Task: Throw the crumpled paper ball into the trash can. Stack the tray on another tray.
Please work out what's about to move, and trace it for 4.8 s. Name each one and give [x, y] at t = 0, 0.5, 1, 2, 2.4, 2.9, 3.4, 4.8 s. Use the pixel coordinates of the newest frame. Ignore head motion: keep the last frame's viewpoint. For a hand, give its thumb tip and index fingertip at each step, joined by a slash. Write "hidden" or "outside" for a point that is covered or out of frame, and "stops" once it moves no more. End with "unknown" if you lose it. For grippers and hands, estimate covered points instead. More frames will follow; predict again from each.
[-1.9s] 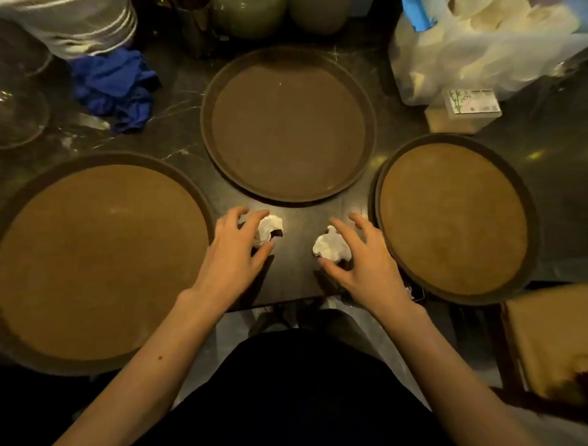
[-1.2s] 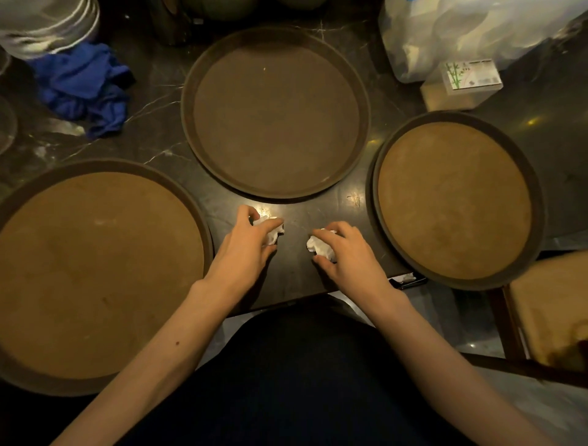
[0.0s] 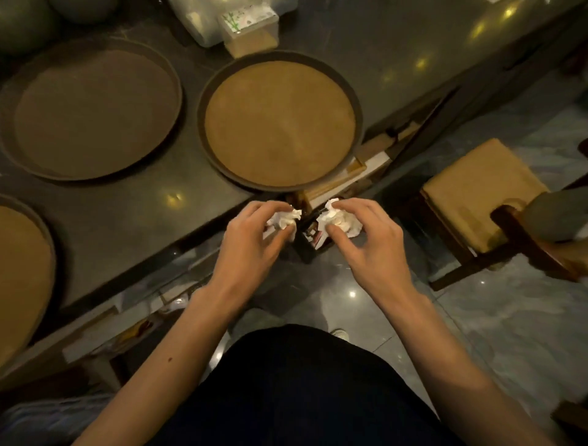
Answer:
crumpled white paper ball: [284, 222] [400, 253] [363, 223] [328, 231] [325, 231] [336, 229] hidden hidden
crumpled white paper ball: [339, 220] [456, 253] [406, 223] [342, 221] [340, 222] [349, 219] hidden hidden
left hand: [299, 228]/[299, 210] [410, 255]/[408, 242] [371, 225]/[367, 215] [328, 231]/[323, 227] [325, 230]/[319, 225] [338, 230]/[332, 227] [375, 229]/[368, 225] [243, 137]/[205, 133]
right hand: [337, 227]/[340, 207] [442, 257]/[446, 242] [399, 226]/[400, 215] [340, 224]/[340, 218] [339, 226]/[340, 218] [361, 224]/[358, 219] [389, 225]/[381, 215] [340, 93]/[347, 62]

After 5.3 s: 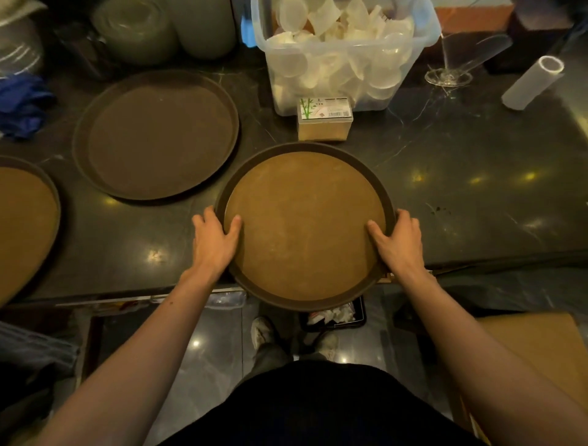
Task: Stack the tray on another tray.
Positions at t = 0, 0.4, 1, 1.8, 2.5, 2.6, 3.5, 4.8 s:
round tan tray with dark rim: [305, 225] [281, 236] [186, 274] outside outside outside outside outside
left hand: [239, 215]/[210, 206] [198, 217]/[182, 209] [63, 307]/[25, 308] outside outside outside outside [10, 190]/outside
right hand: [369, 220]/[395, 211] [360, 226]/[382, 221] [267, 222]/[284, 207] [15, 266]/[43, 241] [24, 209]/[54, 187] [26, 204]/[55, 185] [26, 201]/[56, 180] [102, 176]/[113, 147]

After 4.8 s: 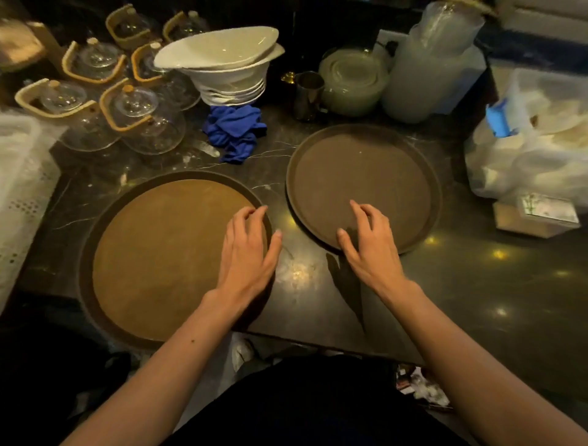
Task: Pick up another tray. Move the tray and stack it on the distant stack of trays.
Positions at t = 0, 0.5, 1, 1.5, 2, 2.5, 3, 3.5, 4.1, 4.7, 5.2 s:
round dark brown tray: [364, 190] [364, 190] [362, 191] [362, 196] [327, 220] [232, 261] [185, 269] [182, 264] [182, 260] [182, 262] [196, 262]
left hand: [277, 231]/[263, 206] [324, 205]/[305, 184] [318, 188]/[289, 166] [311, 182]/[282, 169] [262, 217]/[222, 208] [147, 278]/[102, 273] [107, 276]/[68, 269] [110, 271]/[74, 264] [106, 265]/[73, 259] [115, 250]/[85, 251] [125, 242]/[102, 239]
right hand: [342, 231]/[355, 204] [414, 204]/[429, 179] [413, 185]/[437, 172] [414, 186]/[438, 178] [383, 195]/[403, 179] [286, 223]/[309, 201] [246, 235]/[274, 213] [238, 232]/[267, 211] [248, 222]/[270, 207] [243, 240]/[275, 247] [265, 246]/[296, 248]

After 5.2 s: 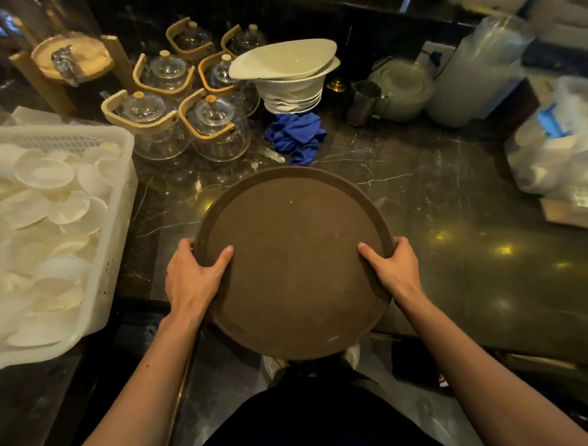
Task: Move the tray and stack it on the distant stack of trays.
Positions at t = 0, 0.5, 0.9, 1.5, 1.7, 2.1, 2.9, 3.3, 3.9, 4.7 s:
round dark brown tray: [294, 262] [380, 274] [474, 338] [438, 416] [378, 442] outside hidden hidden hidden hidden
left hand: [232, 244]/[202, 243] [318, 244]/[288, 233] [402, 302]/[363, 281] [296, 390]/[273, 363] outside/[195, 431] outside unknown
right hand: [359, 243]/[382, 244] [466, 268]/[486, 270] [577, 337]/outside outside [532, 389]/[538, 360] [354, 332]/[357, 288] unknown

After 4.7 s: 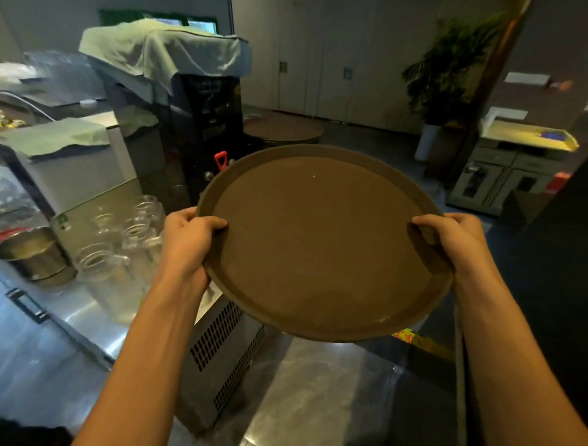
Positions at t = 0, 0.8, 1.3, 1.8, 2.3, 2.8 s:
round dark brown tray: [325, 242] [345, 154] [321, 136] [299, 131] [286, 133] [286, 131]
left hand: [225, 216]/[228, 206] [294, 140]/[293, 138] [287, 129]/[278, 129] [275, 128]/[266, 133] [264, 134]/[257, 141] [267, 131]/[251, 133]
right hand: [410, 214]/[415, 222] [383, 140]/[386, 143] [348, 122]/[350, 125] [309, 118]/[312, 120] [293, 117]/[295, 121] [298, 116]/[298, 120]

